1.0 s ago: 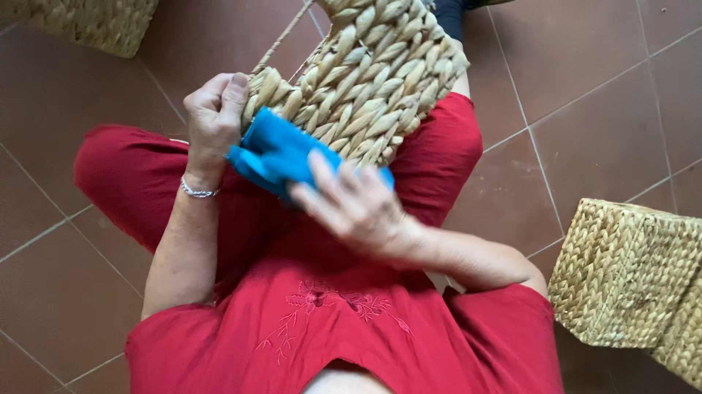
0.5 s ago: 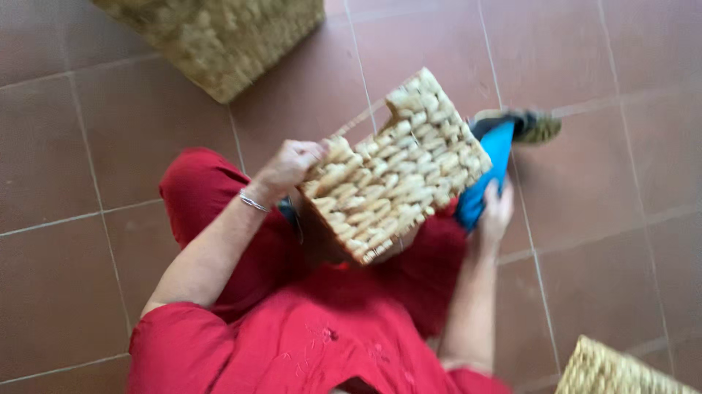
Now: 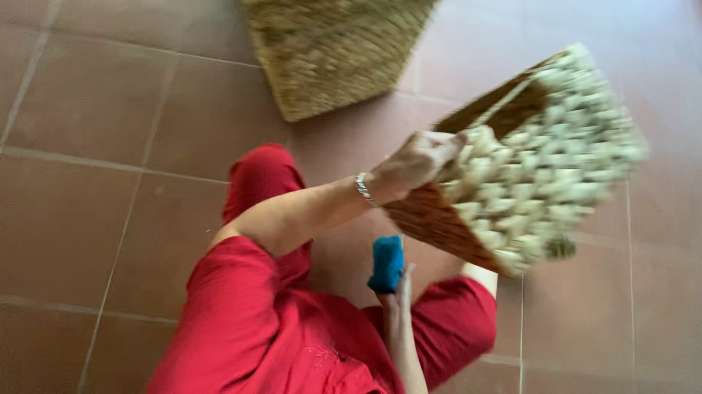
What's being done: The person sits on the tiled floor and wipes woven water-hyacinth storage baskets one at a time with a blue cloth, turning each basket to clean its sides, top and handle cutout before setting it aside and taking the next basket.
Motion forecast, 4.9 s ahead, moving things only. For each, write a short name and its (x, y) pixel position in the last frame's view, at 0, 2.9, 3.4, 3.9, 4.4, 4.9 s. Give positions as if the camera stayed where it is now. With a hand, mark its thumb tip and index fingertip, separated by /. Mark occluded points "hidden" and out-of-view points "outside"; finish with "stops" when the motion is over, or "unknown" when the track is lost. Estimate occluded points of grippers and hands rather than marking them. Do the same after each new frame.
blue cloth: (386, 264) (466, 67) (482, 163) (455, 168) (454, 182) (458, 184)
woven basket with handle cutouts: (521, 164) hidden hidden outside stops
right hand: (412, 252)/(393, 237) (461, 70)/(473, 48) (479, 152)/(493, 143) (453, 149)/(460, 140) (451, 164)/(462, 154) (457, 170)/(466, 160)

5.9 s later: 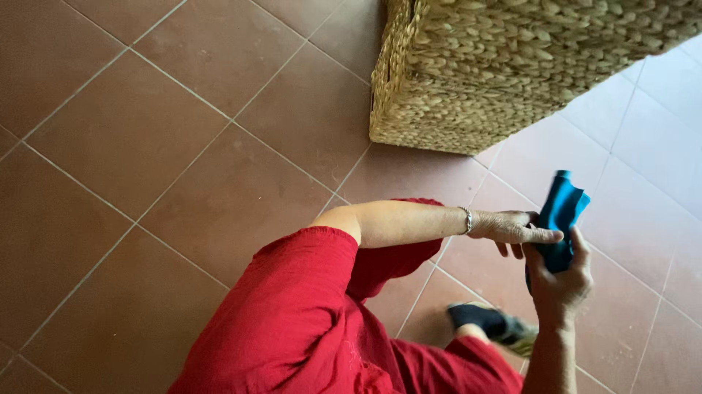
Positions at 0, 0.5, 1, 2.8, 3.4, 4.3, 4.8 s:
blue cloth: (558, 222) (571, 234) (579, 322) hidden outside outside hidden
left hand: (560, 238)/(549, 239) (562, 257)/(570, 240) (572, 349)/(572, 340) outside outside (479, 379)/(495, 363) (422, 326)/(428, 298)
right hand: (527, 245)/(574, 230) (530, 260)/(587, 250) (541, 337)/(585, 349) unknown

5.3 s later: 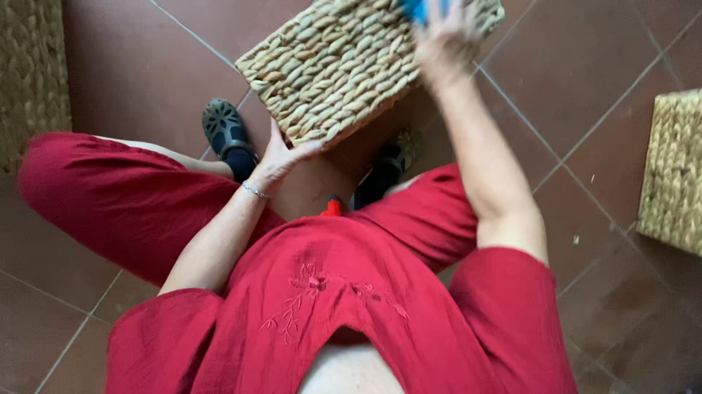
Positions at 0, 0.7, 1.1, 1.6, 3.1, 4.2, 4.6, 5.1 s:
blue cloth: hidden (435, 3) (263, 96) outside (490, 8) (335, 53) outside (270, 64)
woven basket with handle cutouts: (356, 60) (339, 69) (357, 51) (344, 61) (357, 58) (322, 87) (330, 83) (350, 42)
left hand: (314, 145)/(286, 106) (315, 159)/(282, 113) (304, 155)/(275, 113) (311, 157)/(280, 115) (308, 143)/(282, 112) outside outside outside

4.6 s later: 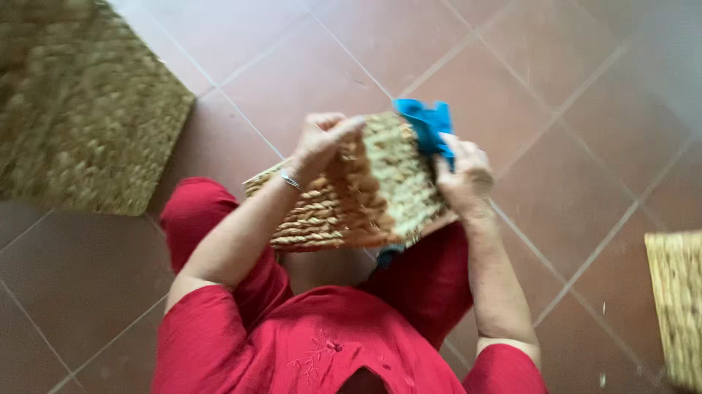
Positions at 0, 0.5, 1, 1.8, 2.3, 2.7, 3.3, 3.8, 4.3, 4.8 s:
blue cloth: (428, 126) (322, 167) (358, 119) (285, 181) (318, 133) (386, 78) (357, 96) (278, 177) (314, 140) (387, 75)
woven basket with handle cutouts: (356, 186) (373, 165) (361, 160) (361, 146) (353, 151) (347, 162) (344, 157) (353, 142) (355, 149) (352, 162)
left hand: (361, 121)/(356, 136) (318, 129)/(324, 132) (308, 137)/(316, 148) (291, 136)/(301, 152) (290, 133)/(297, 153) (291, 141)/(297, 160) (291, 136)/(303, 150) (288, 136)/(301, 142) (287, 138)/(298, 152) (293, 145)/(303, 157)
right hand: (439, 156)/(445, 133) (369, 190)/(351, 165) (373, 161)/(362, 141) (334, 200)/(313, 181) (345, 176)/(338, 146) (397, 110)/(398, 86) (387, 123)/(376, 101) (325, 199)/(308, 176) (345, 175)/(332, 150) (397, 107)/(401, 83)

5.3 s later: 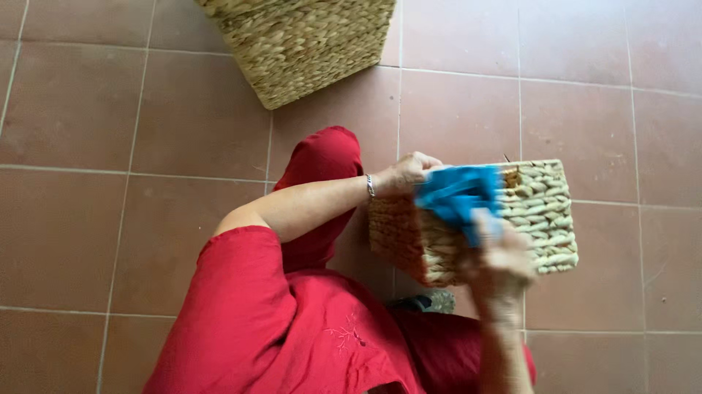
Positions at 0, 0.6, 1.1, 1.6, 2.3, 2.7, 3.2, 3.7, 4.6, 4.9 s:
blue cloth: (461, 197) (429, 216) (478, 215) (577, 226) (568, 244) (562, 255) (488, 209) (399, 221) (530, 195) (493, 191)
woven basket with handle cutouts: (477, 224) (484, 228) (472, 232) (463, 238) (455, 247) (452, 241) (452, 226) (463, 211) (444, 225) (464, 219)
left hand: (445, 173)/(443, 182) (443, 172)/(440, 186) (423, 176)/(413, 191) (419, 183)/(407, 199) (423, 186)/(419, 200) (433, 186)/(426, 196) (438, 172)/(431, 183) (435, 161)/(420, 173) (442, 173)/(429, 189) (454, 167)/(431, 182)
right hand: (476, 237)/(485, 214) (456, 256)/(459, 231) (471, 262)/(486, 240) (548, 245)/(566, 232) unknown

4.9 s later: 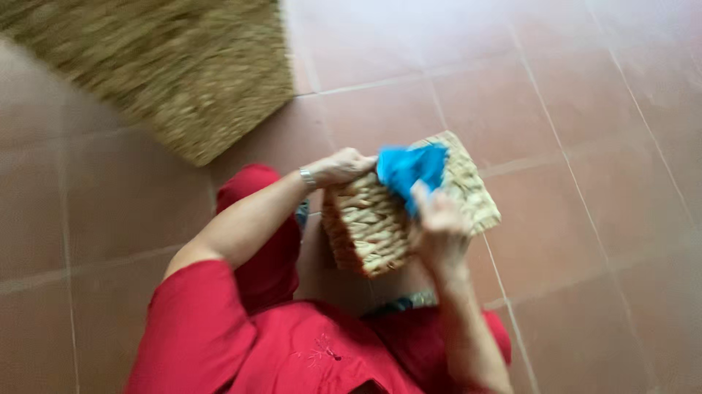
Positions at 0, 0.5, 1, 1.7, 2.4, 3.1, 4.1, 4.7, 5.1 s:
blue cloth: (412, 172) (456, 142) (380, 165) (403, 167) (463, 202) (416, 204) (319, 234) (315, 232) (446, 153)
woven basket with handle cutouts: (406, 206) (398, 202) (395, 192) (398, 199) (373, 208) (409, 208) (382, 209) (375, 207) (365, 214)
left hand: (380, 163)/(367, 182) (389, 137)/(378, 165) (387, 131)/(380, 146) (385, 146)/(375, 161) (380, 141)/(378, 158) (371, 188)/(369, 200) (307, 207)/(301, 212) (295, 208)/(296, 210) (299, 208)/(300, 214)
right hand: (419, 215)/(419, 187) (460, 169)/(467, 150) (407, 190)/(408, 171) (437, 191)/(434, 172) (463, 206)/(463, 192) (422, 234)/(432, 209) (357, 239)/(344, 231) (336, 246)/(326, 234) (436, 174)/(450, 154)

